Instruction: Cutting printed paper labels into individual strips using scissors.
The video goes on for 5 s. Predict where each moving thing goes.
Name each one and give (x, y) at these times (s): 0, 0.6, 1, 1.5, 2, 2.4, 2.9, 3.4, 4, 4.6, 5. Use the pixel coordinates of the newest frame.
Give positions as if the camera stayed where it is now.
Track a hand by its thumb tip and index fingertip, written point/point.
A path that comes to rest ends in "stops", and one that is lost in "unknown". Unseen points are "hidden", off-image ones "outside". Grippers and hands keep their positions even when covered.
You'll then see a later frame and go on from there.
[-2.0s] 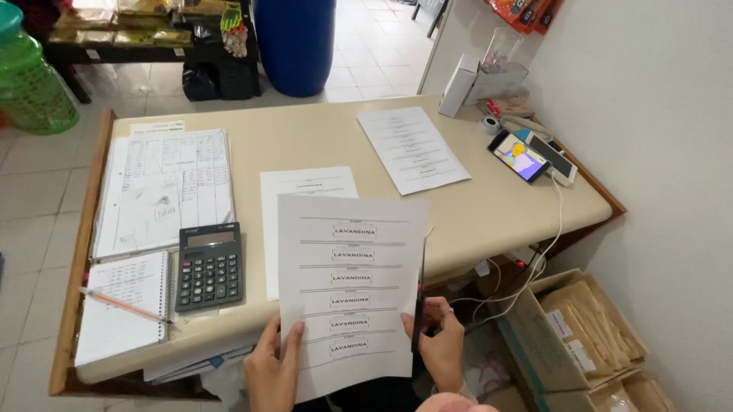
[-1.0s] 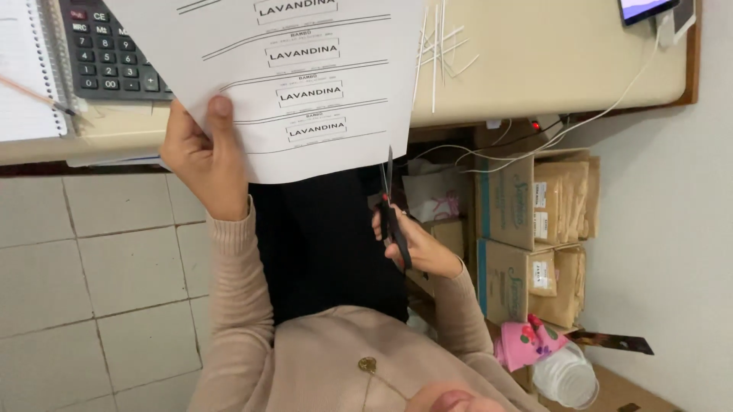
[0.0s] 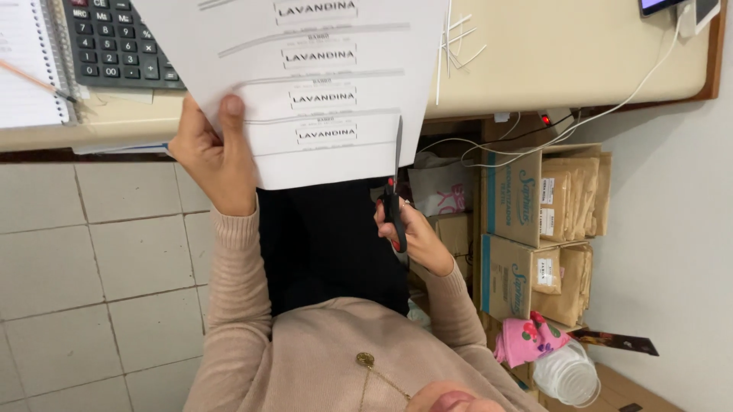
printed label sheet: (312, 71) (333, 76) (349, 75) (362, 89) (374, 100) (377, 107) (379, 112) (303, 67) (362, 197) (370, 159) (243, 112)
black and red scissors: (393, 183) (398, 186) (403, 179) (413, 169) (418, 172) (426, 167) (435, 154) (435, 162) (519, 158) (512, 150) (473, 158)
left hand: (229, 92)/(222, 83) (256, 104)/(251, 112) (269, 106)/(260, 108) (287, 121)/(275, 120) (297, 131)/(288, 126) (302, 140)/(293, 134) (302, 146)/(293, 144) (252, 124)/(248, 118) (270, 192)/(280, 160) (367, 231)/(373, 152) (321, 149)/(330, 147)
right hand: (379, 227)/(379, 216) (380, 216)/(379, 208) (385, 205)/(382, 207) (391, 199)/(381, 189) (395, 192)/(388, 174) (406, 185)/(397, 173) (413, 171)/(404, 160) (409, 206)/(407, 192) (455, 186)/(475, 174) (437, 161)/(459, 158) (435, 192)/(444, 175)

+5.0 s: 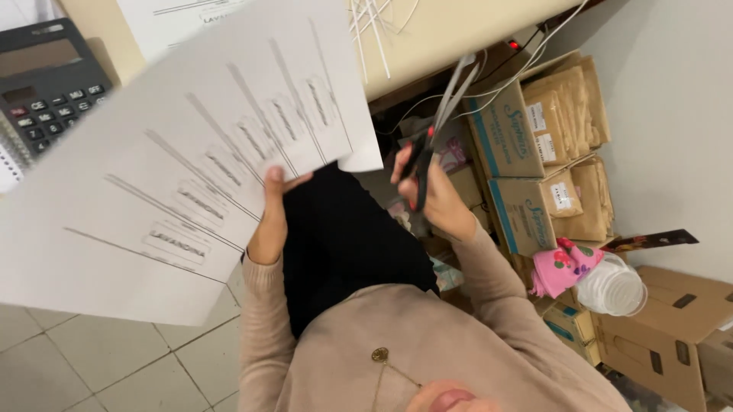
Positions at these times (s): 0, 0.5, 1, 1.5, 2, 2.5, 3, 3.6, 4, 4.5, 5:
printed label sheet: (195, 160) (188, 162) (215, 163) (216, 161) (216, 160) (216, 160) (216, 160) (215, 162) (214, 164) (222, 163) (234, 165)
black and red scissors: (431, 134) (373, 203) (376, 184) (376, 186) (377, 186) (376, 186) (376, 186) (375, 185) (376, 183) (376, 181) (386, 181)
left hand: (281, 171)/(294, 163) (264, 164)/(275, 143) (285, 172)/(306, 161) (284, 172)/(306, 164) (284, 174)/(304, 162) (284, 173)/(300, 158) (283, 174)/(304, 164) (283, 175)/(305, 169) (283, 175)/(300, 165) (286, 178)/(304, 163) (301, 175)/(309, 157)
right hand: (402, 180)/(409, 159) (389, 258)/(371, 243) (388, 237)/(374, 221) (389, 240)/(371, 221) (387, 241)/(370, 220) (385, 242)/(369, 219) (386, 241)/(369, 218) (376, 236)/(374, 225) (374, 232)/(377, 226) (372, 230)/(378, 226) (372, 221)/(379, 219)

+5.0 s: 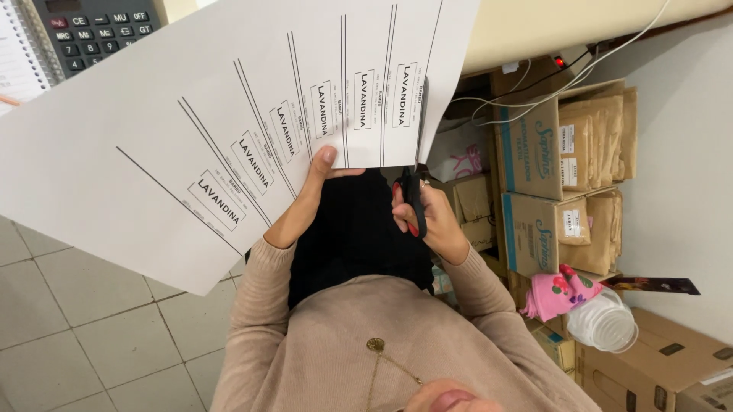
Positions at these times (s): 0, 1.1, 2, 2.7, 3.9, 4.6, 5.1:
printed label sheet: (266, 124) (291, 138) (294, 137) (264, 60) (302, 72) (301, 72) (317, 79)
black and red scissors: (413, 169) (433, 166) (430, 173) (384, 187) (397, 177) (397, 178) (404, 172)
left hand: (333, 146)/(341, 129) (344, 158)/(356, 147) (346, 167)/(341, 143) (199, 92)/(194, 73) (244, 90)/(243, 78) (244, 93)/(243, 79) (266, 102)/(260, 87)
right hand: (393, 208)/(398, 207) (412, 198)/(400, 187) (406, 194)/(398, 194) (382, 232)/(381, 223) (390, 229)/(387, 216) (387, 225)/(395, 224) (388, 214)/(396, 213)

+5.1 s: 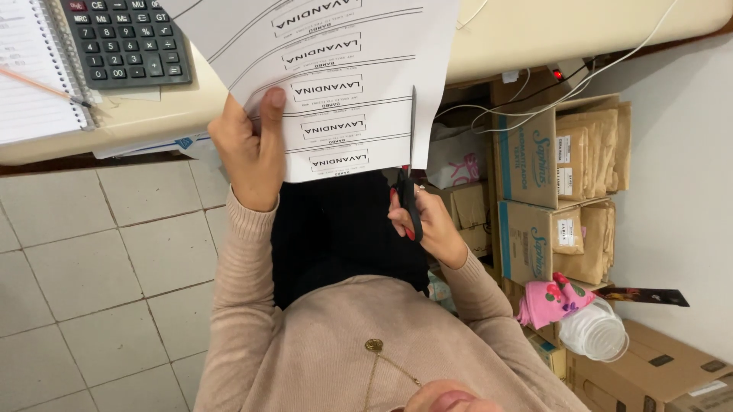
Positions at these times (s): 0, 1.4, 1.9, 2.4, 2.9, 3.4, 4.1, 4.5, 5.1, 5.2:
printed label sheet: (326, 71) (384, 120) (388, 135) (373, 116) (375, 175) (336, 112) (246, 128) (249, 126) stops
black and red scissors: (407, 171) (433, 193) (440, 191) (433, 175) (551, 141) (539, 130) (385, 179) (382, 169) stops
left hand: (276, 90)/(270, 77) (333, 130)/(325, 109) (339, 144)/(335, 125) (331, 140)/(326, 120) (320, 181)/(332, 155) (382, 192)/(377, 140) (316, 129)/(342, 115) (315, 128)/(342, 116) (280, 169)/(308, 154) (278, 170)/(305, 155)
right hand: (389, 212)/(397, 211) (408, 189)/(409, 165) (415, 181)/(417, 159) (407, 202)/(417, 160) (460, 154)/(482, 147) (465, 122)/(479, 124) (382, 222)/(378, 212) (380, 212)/(378, 208) stops

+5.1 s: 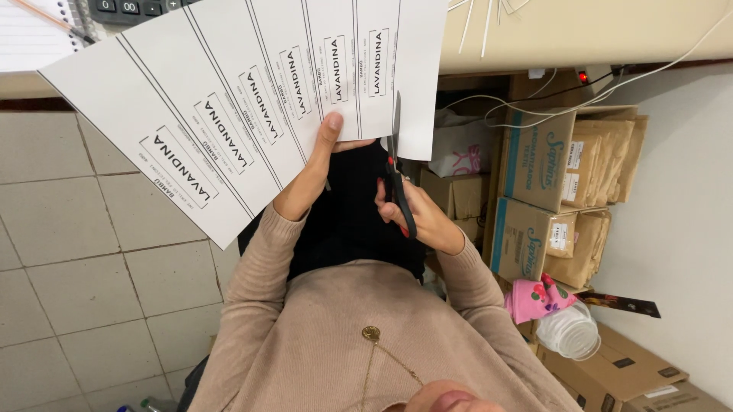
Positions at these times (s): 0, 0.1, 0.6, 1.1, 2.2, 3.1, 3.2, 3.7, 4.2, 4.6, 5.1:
printed label sheet: (258, 101) (258, 99) (255, 104) (258, 106) (296, 117) (316, 126) (314, 126) (323, 136) (290, 112) (269, 46) (263, 42)
black and red scissors: (392, 161) (392, 160) (391, 164) (393, 163) (409, 172) (421, 169) (421, 169) (426, 164) (406, 130) (388, 49) (381, 42)
blank paper offcut: hidden hidden hidden hidden hidden hidden hidden hidden (439, 61) (408, 15) (405, 24)
left hand: (283, 147)/(312, 134) (281, 148)/(310, 135) (334, 116)/(361, 106) (336, 123)/(365, 111) (358, 142)/(381, 133) (373, 152)/(384, 138) (374, 153)/(385, 142) (376, 159)/(390, 163) (350, 136)/(382, 138) (336, 80)/(344, 66) (334, 72)/(336, 57)
right hand: (384, 208)/(380, 200) (383, 206)/(382, 201) (377, 206)/(386, 211) (376, 205)/(385, 210) (379, 190)/(384, 196) (391, 176)/(384, 177) (391, 175)/(385, 177) (396, 176)/(393, 173) (378, 153)/(377, 148) (377, 93)/(378, 104) (374, 86)/(378, 101)

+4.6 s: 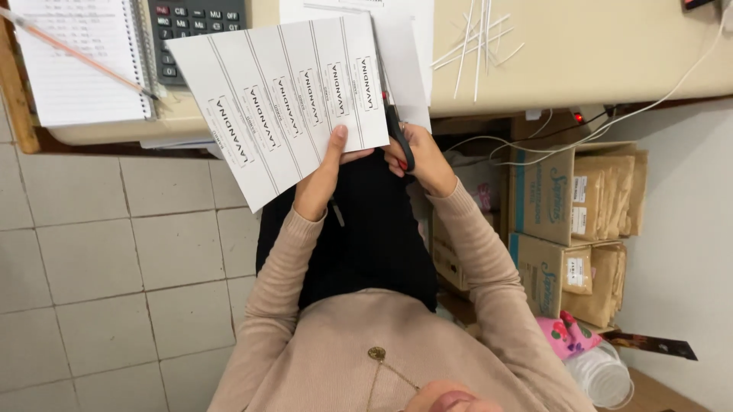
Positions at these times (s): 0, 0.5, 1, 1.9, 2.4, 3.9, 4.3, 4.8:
printed label sheet: (286, 101) (283, 96) (282, 94) (282, 97) (285, 107) outside outside outside
black and red scissors: (387, 98) (381, 93) (377, 92) (373, 94) (374, 91) (370, 82) (367, 84) (375, 88)
blank paper offcut: (403, 71) (401, 78) (399, 78) (397, 74) (389, 66) (395, 98) (392, 94) (364, 94)
left hand: (342, 125)/(350, 114) (341, 119)/(343, 107) (337, 121)/(340, 109) (336, 122)/(339, 114) (341, 129)/(349, 120) outside outside (347, 82)/(350, 29)
right hand: (379, 135)/(381, 144) (376, 129)/(381, 142) (374, 131)/(384, 146) (373, 133)/(378, 145) (375, 131)/(382, 145) (371, 120)/(384, 140) (369, 124)/(384, 144) (379, 130)/(385, 141)

